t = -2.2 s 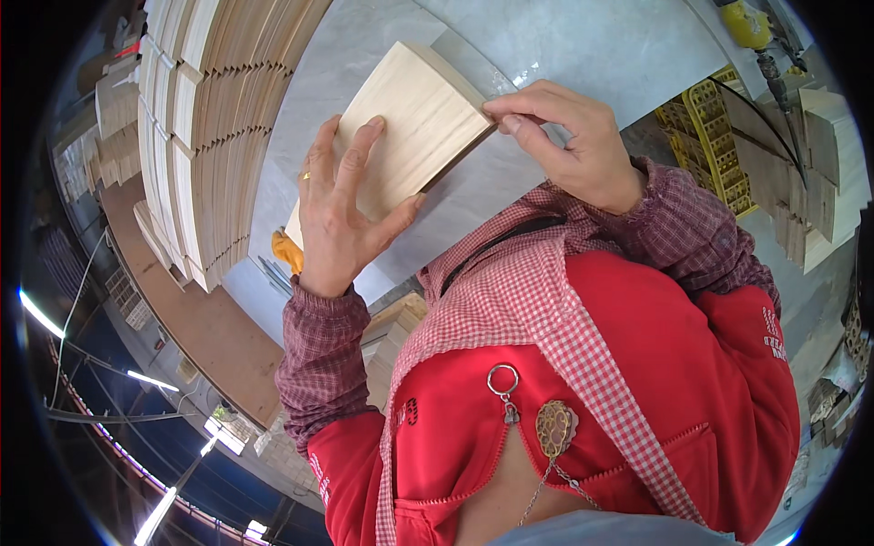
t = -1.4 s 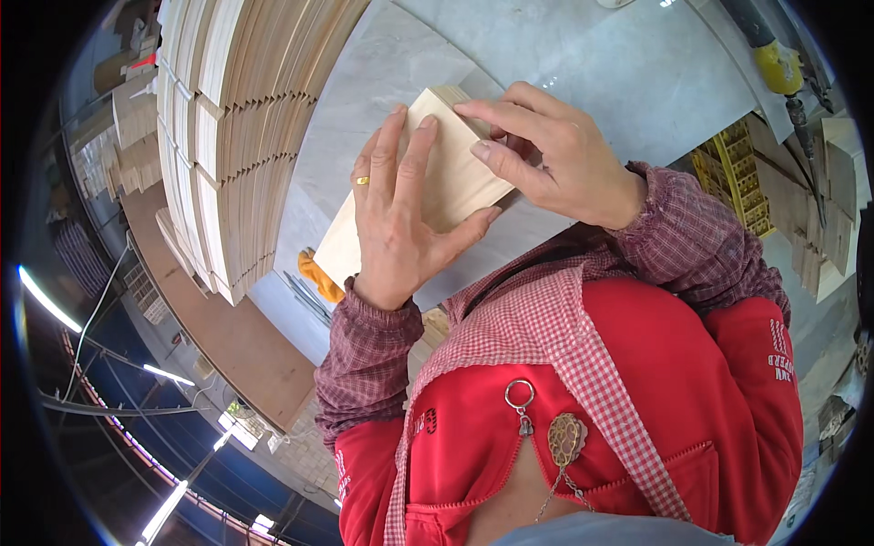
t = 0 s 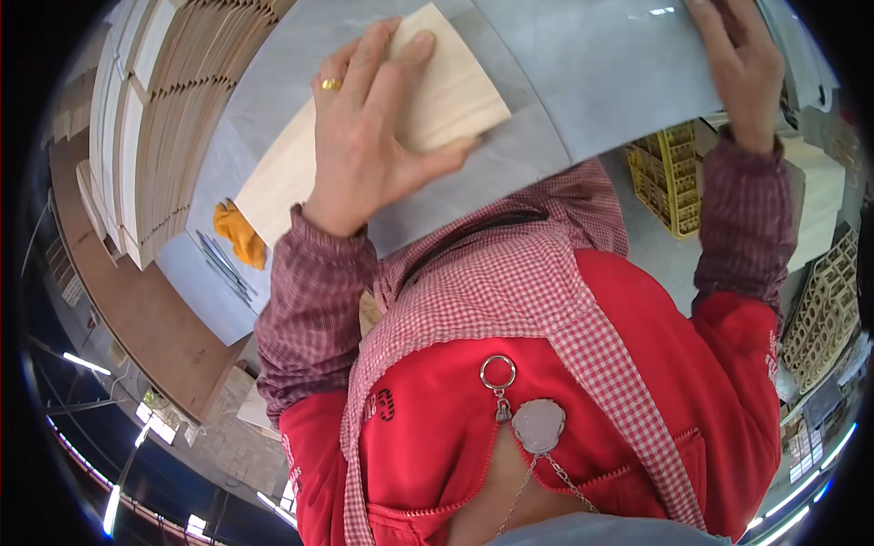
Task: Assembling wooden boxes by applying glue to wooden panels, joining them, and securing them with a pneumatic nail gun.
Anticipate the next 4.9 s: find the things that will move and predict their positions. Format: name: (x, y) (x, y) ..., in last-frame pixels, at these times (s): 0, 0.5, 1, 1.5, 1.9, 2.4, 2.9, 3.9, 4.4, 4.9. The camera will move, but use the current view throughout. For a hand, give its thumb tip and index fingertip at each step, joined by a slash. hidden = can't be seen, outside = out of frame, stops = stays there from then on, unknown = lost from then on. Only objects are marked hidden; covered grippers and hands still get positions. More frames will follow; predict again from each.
light wooden box with bottom panel: (358, 134) (340, 150) (371, 92) (374, 125) (374, 163) (375, 173) (375, 168) (367, 156) (361, 159) (374, 147)
yellow pneumatic nail gun: hidden outside hidden outside (615, 3) (617, 14) (641, 38) (650, 105) (634, 96) (663, 85)
left hand: (476, 141)/(437, 39) (475, 123)/(432, 33) (512, 98)/(457, 39) (507, 107)/(461, 32) (508, 157)/(485, 80) (511, 169)/(493, 92) (502, 163)/(480, 88) (483, 141)/(456, 73) (475, 149)/(443, 76) (366, 206)/(321, 139)
right hand: (691, 11)/outside (700, 5)/outside (786, 92)/(781, 58) (682, 115)/(695, 77) (660, 131)/(662, 69) (663, 148)/(658, 70) (668, 162)/(665, 92) (645, 231)/(650, 188) (644, 228)/(646, 187) (663, 212)/(662, 166)

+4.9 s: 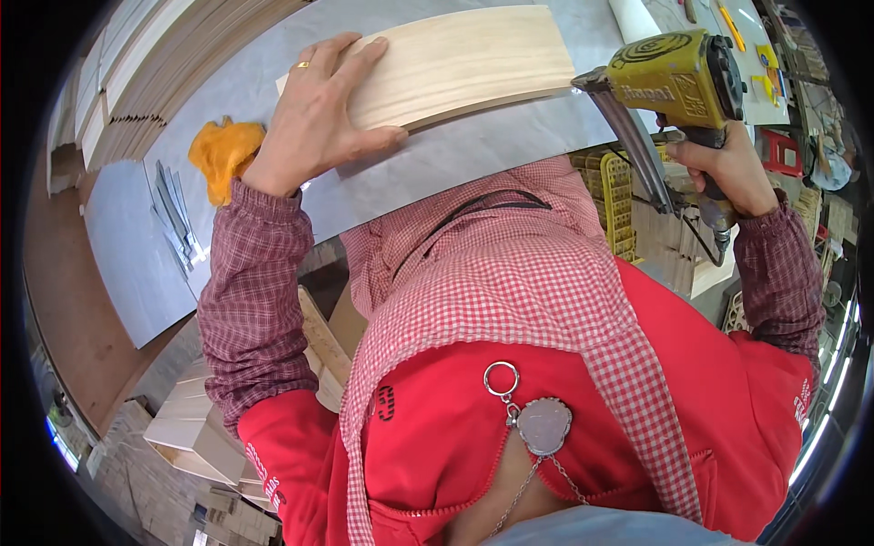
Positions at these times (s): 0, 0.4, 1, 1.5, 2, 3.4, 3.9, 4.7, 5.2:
light wooden box with bottom panel: (430, 68) (413, 69) (409, 57) (406, 72) (427, 108) (395, 102) (410, 134) (415, 116) (404, 116)
yellow pneumatic nail gun: (669, 79) (651, 75) (573, 43) (564, 23) outside outside (315, 22) outside (371, 43)
left hand: (391, 129)/(385, 42) (382, 121)/(374, 43) (383, 103)/(374, 30) (401, 118)/(379, 36) (427, 158)/(400, 78) (421, 151)/(415, 119) (443, 184)/(440, 161) (458, 168)/(454, 140) (451, 163)/(450, 151)
right hand: (675, 152)/(667, 129) (655, 158)/(652, 133) (601, 141)/(592, 87) (594, 126)/(587, 91) (558, 78)/(567, 62) (544, 73)/(550, 42) (425, 128)/(421, 71) (463, 104)/(439, 9) (460, 144)/(420, 57)

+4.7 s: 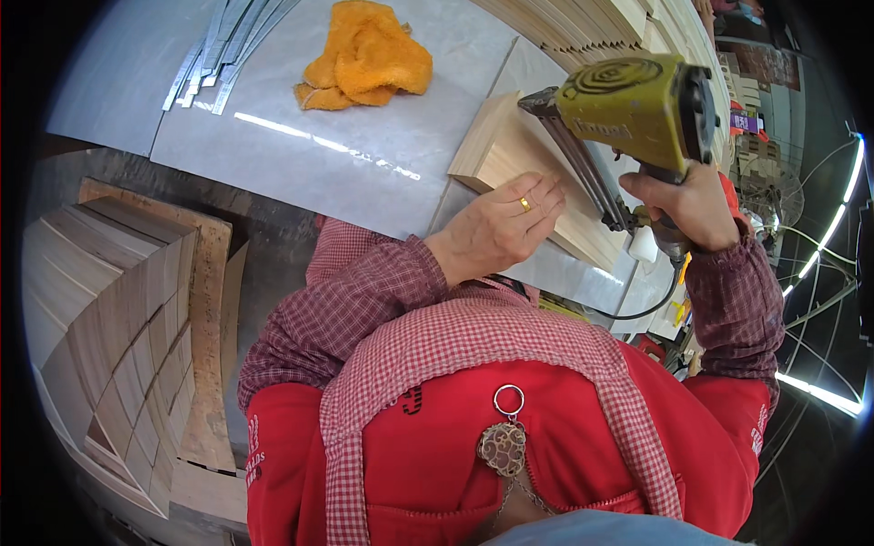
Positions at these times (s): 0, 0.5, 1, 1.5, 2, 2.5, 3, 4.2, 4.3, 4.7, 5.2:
light wooden box with bottom panel: (544, 171) (536, 166) (515, 136) (508, 131) (513, 138) (490, 118) (512, 45) hidden hidden hidden hidden
yellow pneumatic nail gun: (631, 109) (612, 125) (601, 135) (588, 131) (655, 128) (686, 206) (661, 216) hidden hidden hidden hidden
left hand: (543, 222)/(561, 203) (543, 215)/(551, 207) (519, 220)/(530, 205) (512, 216)/(518, 211) (498, 195)/(506, 186) (494, 156)/(553, 101) (546, 94)/(510, 22) unknown
right hand: (632, 191)/(639, 143) (622, 207)/(621, 153) (614, 220)/(610, 167) (604, 217)/(599, 166) (638, 210)/(645, 181) (661, 231)/(670, 229) (645, 231)/(669, 226) (476, 158)/(449, 127) (492, 155)/(466, 126) (489, 165)/(468, 141) (489, 178)/(471, 158)

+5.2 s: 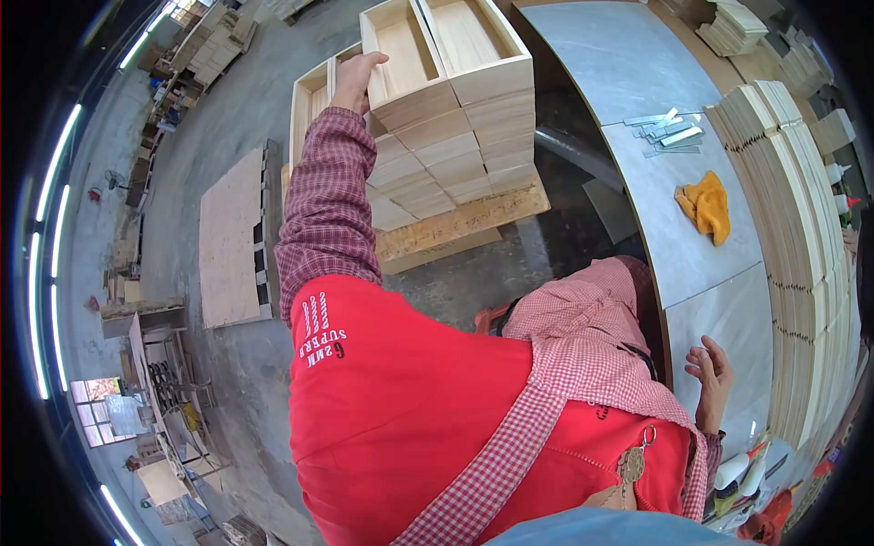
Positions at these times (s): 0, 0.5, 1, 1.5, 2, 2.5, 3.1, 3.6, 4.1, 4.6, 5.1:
light wooden box with bottom panel: (406, 57) (408, 49) (567, 63) stops
jointed wooden strip folding into a frame: (795, 225) (795, 225) (795, 225) (805, 281) (827, 273) (797, 280) (754, 349) (753, 347) (757, 335) (765, 342) (764, 344)
left hand: (383, 58)/(381, 61) (376, 59)/(366, 65) (708, 95)/(706, 62) (805, 220)/(811, 196) (814, 220)/(814, 206) (750, 142)/(757, 161) (702, 149)/(698, 151) (693, 157)/(688, 157) (728, 239)/(720, 232) (741, 287)/(756, 265) (743, 299)/(770, 281)
right hand: (704, 351)/(703, 338) (703, 361)/(703, 347) (722, 398)/(723, 386) (749, 441)/(750, 429) (834, 364)/(826, 356) (791, 430)/(790, 423) (757, 445)/(754, 439) (763, 436)/(759, 433) (781, 399)/(806, 387) (756, 372)/(788, 346) (751, 374)/(781, 348)

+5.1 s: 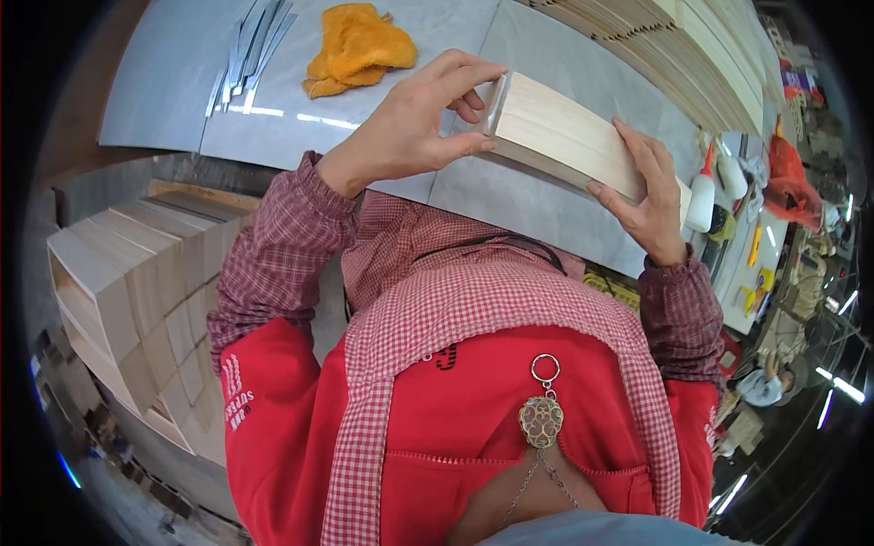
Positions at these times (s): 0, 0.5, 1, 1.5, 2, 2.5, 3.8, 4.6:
yellow pneumatic nail gun: (721, 222) (721, 222) (721, 222) (721, 222) (721, 222) (737, 237) (548, 48) (591, 98)
jointed wooden strip folding into a frame: (580, 141) (582, 144) (582, 143) (582, 147) (593, 155) (589, 155) (575, 143) (572, 146)
left hand: (485, 137)/(507, 75) (491, 140)/(516, 81) (500, 151)/(522, 83) (504, 155)/(525, 88) (499, 153)/(515, 85) (503, 155)/(517, 84) (521, 157)/(529, 94) (515, 155)/(532, 87)
right hand: (593, 186)/(614, 125) (594, 189)/(614, 127) (591, 191)/(612, 128) (596, 190)/(612, 127) (708, 264)/(725, 258) (722, 264)/(727, 263) (664, 185)/(684, 188) (661, 229)/(667, 177)

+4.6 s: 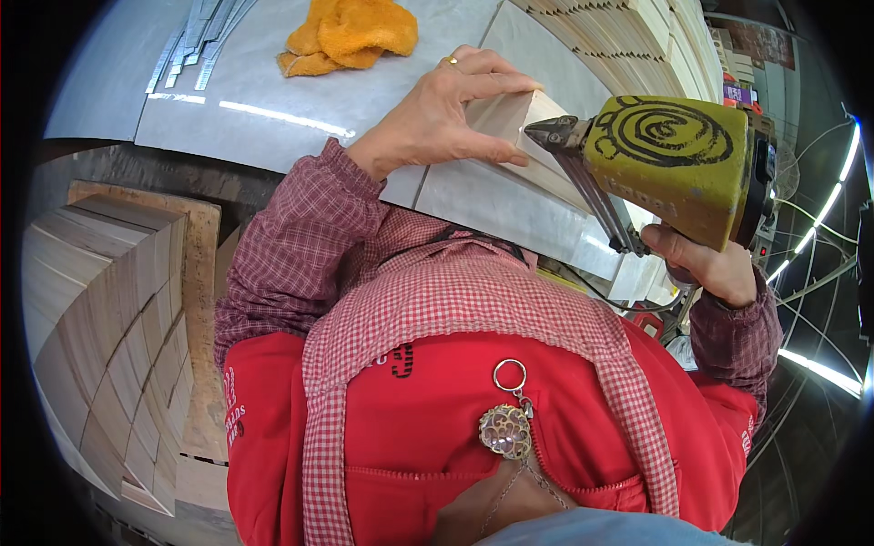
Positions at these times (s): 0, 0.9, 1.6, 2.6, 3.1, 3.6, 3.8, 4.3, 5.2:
yellow pneumatic nail gun: (669, 157) (665, 171) (729, 239) (675, 254) (657, 232) (670, 228) stops
jointed wooden strip folding into a frame: (560, 157) (556, 146) (590, 168) (590, 168) (590, 168) (594, 158) (582, 156) (605, 146) (542, 135)
orange cloth: (348, 33) (348, 33) (348, 33) (468, 36) outside outside stops
left hand: (508, 161)/(539, 98) (518, 153)/(544, 93) (467, 116)/(489, 90) (447, 77)/(477, 58) (351, 0)/outside (474, 41)/(451, 64) (467, 36)/(444, 76) (483, 10)/(487, 44) (419, 81)/(416, 70)
right hand: (647, 241)/(649, 195) (650, 245)/(651, 198) (688, 255)/(687, 254) (656, 269)/(665, 269) (637, 248)/(653, 251) (645, 194)/(623, 179) (636, 183)/(609, 175) (660, 194)/(638, 184) (628, 199)/(646, 200)

